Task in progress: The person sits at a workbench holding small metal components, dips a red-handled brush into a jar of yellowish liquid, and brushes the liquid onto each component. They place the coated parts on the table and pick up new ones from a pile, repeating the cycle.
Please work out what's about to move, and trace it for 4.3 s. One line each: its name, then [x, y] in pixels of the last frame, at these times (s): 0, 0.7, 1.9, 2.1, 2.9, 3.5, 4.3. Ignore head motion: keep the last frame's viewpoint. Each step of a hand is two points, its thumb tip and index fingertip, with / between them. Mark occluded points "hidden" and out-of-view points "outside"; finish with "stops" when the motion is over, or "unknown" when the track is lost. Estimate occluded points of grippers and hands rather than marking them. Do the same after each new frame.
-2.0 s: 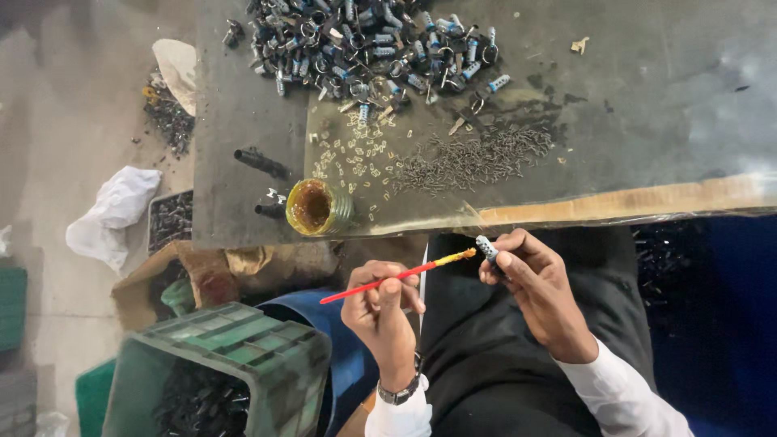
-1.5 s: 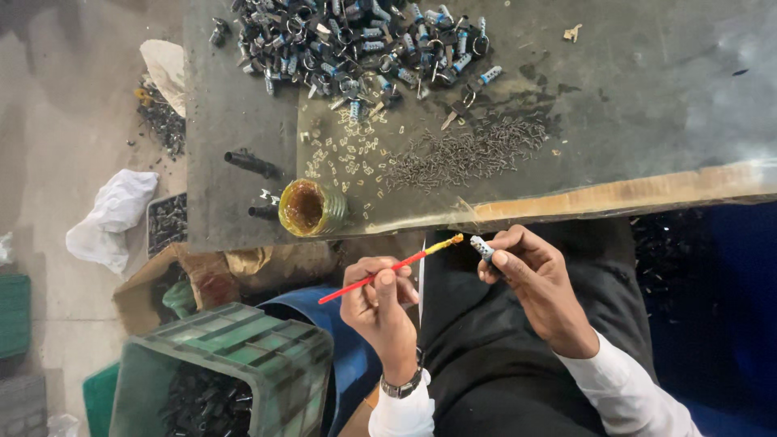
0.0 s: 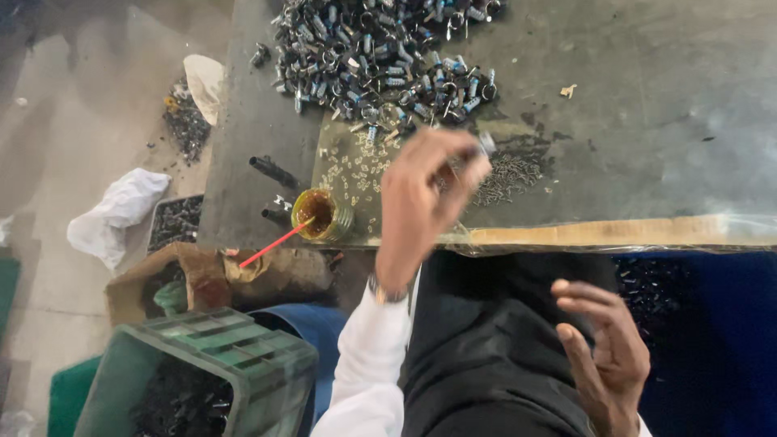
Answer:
metal lock cylinder with key: [482, 147] [534, 317] [524, 293] [527, 290] [509, 279] [500, 262] [488, 272]
left hand: [481, 168]/[473, 154] [450, 217]/[466, 199] [507, 250]/[497, 213] [501, 255]/[489, 213] [462, 249]/[462, 241] [454, 261]/[455, 253] [443, 262]/[444, 258]
right hand: [556, 317]/[565, 290] [528, 322]/[511, 329] [536, 297]/[512, 301] [537, 298]/[516, 298] [515, 287]/[502, 280] [508, 267]/[494, 272] [498, 279]/[487, 278]

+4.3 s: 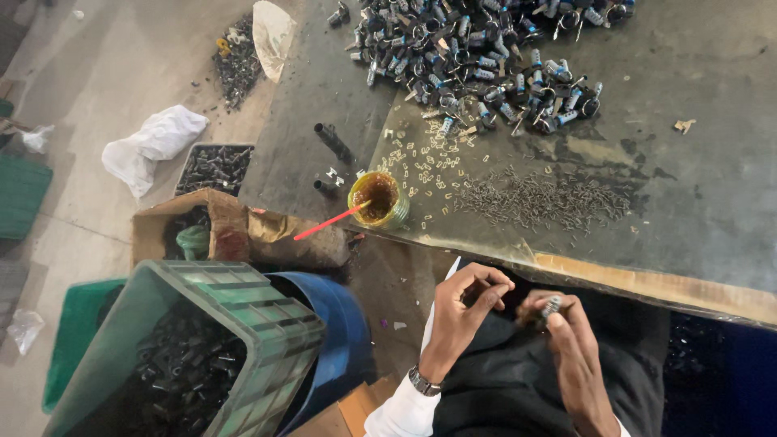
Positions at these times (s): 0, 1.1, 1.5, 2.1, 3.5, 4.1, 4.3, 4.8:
red-handled brush: [334, 220] [334, 220] [334, 220] [340, 225] [429, 286] [443, 294] [435, 289] [331, 228]
metal lock cylinder with key: [550, 308] [531, 320] [520, 331] [507, 328] [519, 304] [517, 303] [517, 304] [611, 332]
left hand: [503, 287]/[504, 282] [526, 317]/[526, 307] [514, 332]/[508, 322] [338, 228]/[334, 220] [404, 284]/[412, 281] [424, 289]/[427, 287] [413, 287]/[420, 283] [319, 244]/[296, 241]
right hand: [557, 318]/[543, 313] [530, 336]/[533, 331] [519, 347]/[530, 339] [510, 340]/[510, 333] [525, 315]/[523, 311] [524, 315]/[523, 311] [524, 315]/[522, 311] [615, 344]/[613, 337]

